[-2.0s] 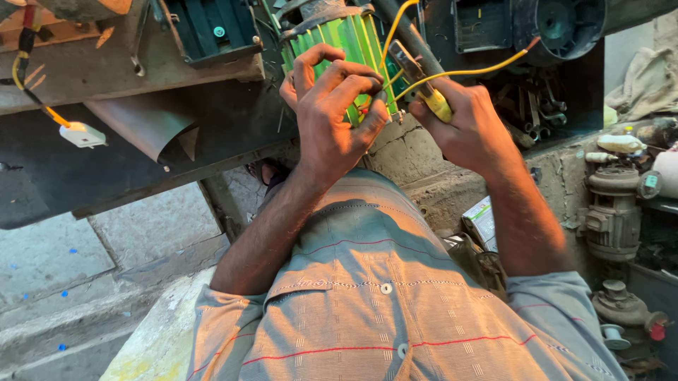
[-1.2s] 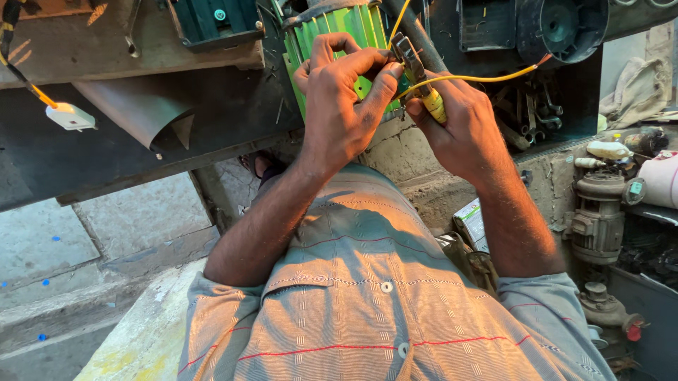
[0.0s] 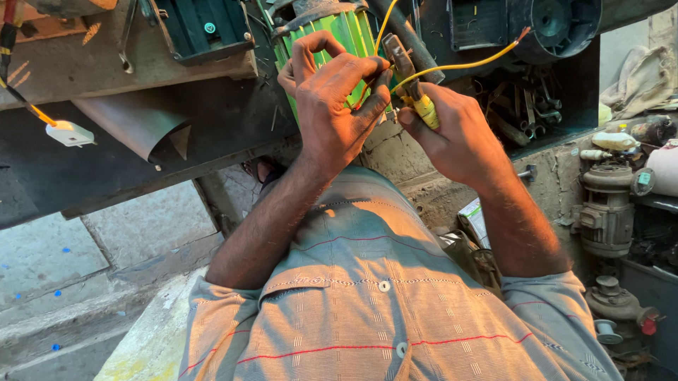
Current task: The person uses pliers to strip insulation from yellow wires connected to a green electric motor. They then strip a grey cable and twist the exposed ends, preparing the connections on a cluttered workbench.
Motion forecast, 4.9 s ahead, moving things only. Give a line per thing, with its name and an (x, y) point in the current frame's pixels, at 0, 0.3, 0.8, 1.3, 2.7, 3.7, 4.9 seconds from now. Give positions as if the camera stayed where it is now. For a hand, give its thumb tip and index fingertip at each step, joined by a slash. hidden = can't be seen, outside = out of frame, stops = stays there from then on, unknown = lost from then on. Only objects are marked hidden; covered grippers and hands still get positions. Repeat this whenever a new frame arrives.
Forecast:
yellow and red handled pliers: (411, 83) (431, 62) (425, 73) (409, 103) (393, 92) (402, 101) (401, 96)
left hand: (388, 90)/(382, 66) (390, 83)/(385, 71) (358, 72)/(358, 56) (367, 98)/(363, 86) (369, 103)/(362, 87) (376, 117)/(366, 104) (378, 107)/(367, 90)
right hand: (401, 114)/(414, 106) (417, 81)/(429, 74) (416, 105)/(416, 91) (402, 129)/(406, 94) (388, 119)/(394, 96) (398, 134)/(406, 83) (396, 126)/(402, 77)

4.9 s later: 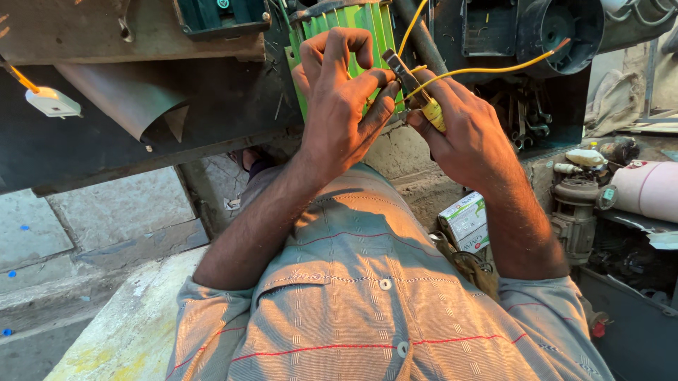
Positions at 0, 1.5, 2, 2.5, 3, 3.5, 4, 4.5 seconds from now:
yellow and red handled pliers: (417, 92) (411, 80) (408, 84) (396, 82) (402, 83) (576, 18) (474, 76) (460, 87)
short yellow wire: (416, 70) (399, 54) (387, 73) (379, 73) (391, 55) (388, 74) (347, 93) (347, 93)
left hand: (396, 100)/(386, 82) (395, 94)/(379, 92) (361, 73)/(354, 49) (380, 83)/(367, 73) (377, 80)/(374, 76) (382, 85)/(378, 87) (367, 104)/(369, 65) (363, 96)/(353, 87)
right hand: (409, 121)/(419, 73) (403, 94)/(408, 72) (398, 102)/(411, 85) (392, 103)/(401, 79) (401, 97)/(404, 84) (551, 2)/(537, 15) (456, 74)/(447, 76) (443, 90)/(434, 87)

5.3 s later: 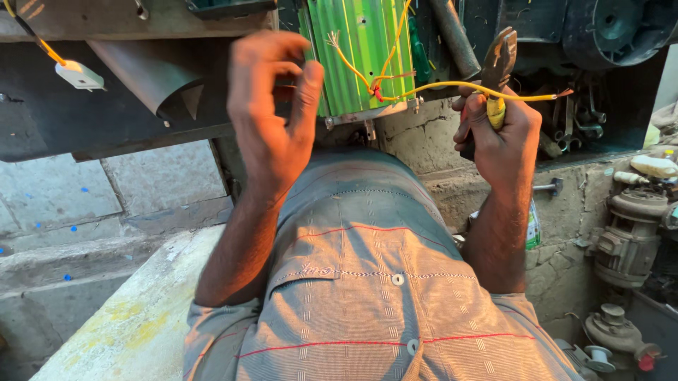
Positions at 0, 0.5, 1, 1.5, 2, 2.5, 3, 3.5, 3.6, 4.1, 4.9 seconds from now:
yellow and red handled pliers: (494, 90) (488, 93) (470, 95) (473, 55) (472, 73) (509, 126) (434, 133) (433, 125) (431, 125) (445, 122) (456, 125)
long yellow wire: (475, 87) (476, 84) (474, 96) (425, 59) (415, 71) (413, 76) (419, 86) (431, 89) (432, 89) (451, 92) (460, 98)
left hand: (314, 66)/(302, 47) (388, 105)/(391, 85) (400, 104)/(402, 87) (401, 113)/(401, 97) (405, 102)/(401, 90) (403, 100)/(402, 85) (411, 110)/(410, 91) (407, 114)/(409, 96) (406, 113)/(407, 96) (411, 117)/(411, 97) (407, 122)/(410, 103)
right hand: (471, 94)/(464, 94) (466, 99)/(458, 93) (438, 119)/(437, 100) (449, 48)/(448, 47) (458, 41)/(455, 61) (491, 114)/(484, 111) (416, 148)/(434, 128) (411, 144)/(437, 117) (410, 144)/(437, 121) (422, 139)/(444, 115) (437, 145)/(456, 132)

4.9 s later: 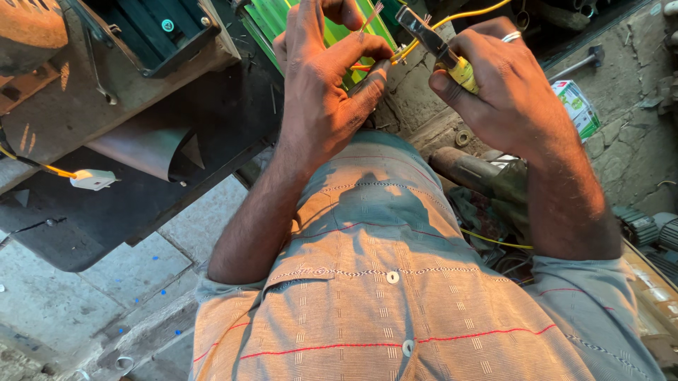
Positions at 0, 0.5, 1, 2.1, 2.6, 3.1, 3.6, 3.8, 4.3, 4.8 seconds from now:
yellow and red handled pliers: (446, 55) (444, 55) (440, 62) (427, 60) (426, 61) (428, 68) stops
long yellow wire: (445, 20) (452, 21) (408, 49) (397, 41) (401, 40) (398, 41) (402, 42) (403, 41) (406, 39) (408, 43)
left hand: (388, 76)/(383, 54) (388, 82)/(377, 59) (408, 77)/(398, 39) (400, 73)/(390, 34) (399, 68)/(389, 36) (395, 63)/(391, 37) (396, 68)/(397, 42) (395, 61)/(396, 35) (401, 67)/(401, 40) (399, 70)/(400, 40)
right hand: (432, 86)/(448, 62) (433, 65)/(455, 46) (423, 92)/(433, 87) (406, 86)/(418, 53) (411, 89)/(424, 63) (411, 98)/(414, 100) (423, 69)/(435, 58) (417, 92)/(413, 97) (416, 88)/(422, 75) (412, 96)/(422, 73)

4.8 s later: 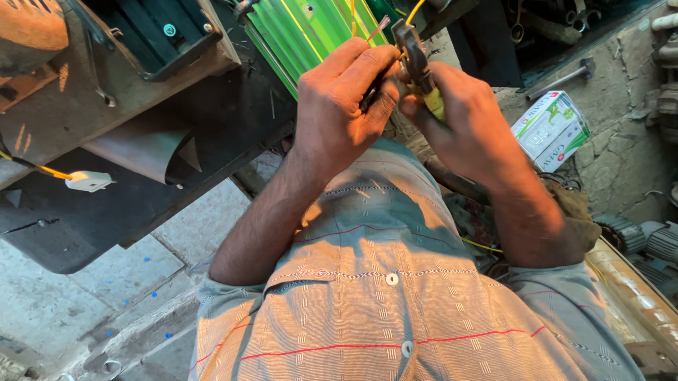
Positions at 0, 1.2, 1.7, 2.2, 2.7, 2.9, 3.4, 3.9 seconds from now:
yellow and red handled pliers: (423, 76) (444, 94) (452, 119) (460, 87) (465, 67) (464, 70) (479, 59) (515, 87)
long yellow wire: (400, 55) (402, 74) (392, 93) (382, 68) (392, 84) (391, 86) (386, 63) (373, 68)
left hand: (392, 81)/(392, 52) (388, 89)/(394, 66) (381, 98)/(390, 80) (362, 87)/(367, 66) (372, 96)/(386, 78) (375, 96)/(390, 80) (381, 97)/(381, 58) (370, 89)/(350, 63)
right hand: (404, 106)/(414, 84) (435, 113)/(434, 67) (448, 144)/(439, 167) (463, 109)/(470, 92) (505, 57)/(489, 20) (500, 62)/(489, 24) (488, 80)/(486, 46) (482, 115)/(474, 105)

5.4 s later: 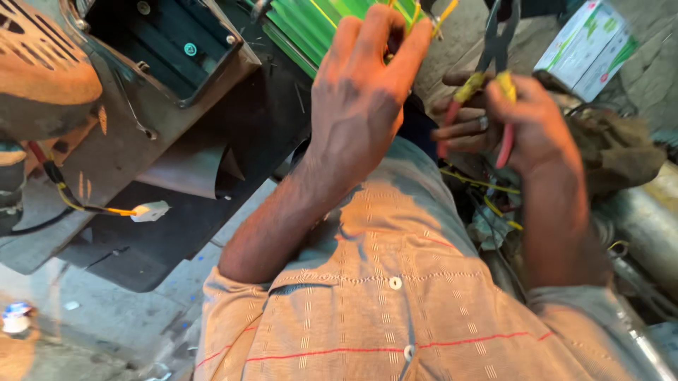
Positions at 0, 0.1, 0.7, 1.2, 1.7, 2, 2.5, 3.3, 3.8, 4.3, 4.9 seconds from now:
yellow and red handled pliers: (490, 72) (492, 66) (474, 33) (472, 33) (475, 28) (466, 27) (447, 19) (460, 25) (468, 23) (461, 16) outside
long yellow wire: (445, 15) (449, 13) outside outside outside (460, 4) outside (439, 2) (448, 3) outside (432, 13)
left hand: (400, 63)/(430, 12) (400, 71)/(424, 26) (415, 58)/(432, 18) (422, 60)/(432, 34) (444, 46)/(438, 30) (441, 43)/(425, 34) (419, 45)/(406, 28) (427, 58)/(412, 47) (436, 59)/(424, 45) (435, 61)/(428, 40) (436, 41)/(422, 28)
right hand: (492, 84)/(454, 76) (482, 99)/(461, 67) (465, 65)/(451, 19) (464, 67)/(461, 8) (465, 62)/outside (453, 62)/outside (448, 55)/outside (464, 67)/outside (469, 58)/outside (469, 30)/(470, 12) (466, 23)/outside

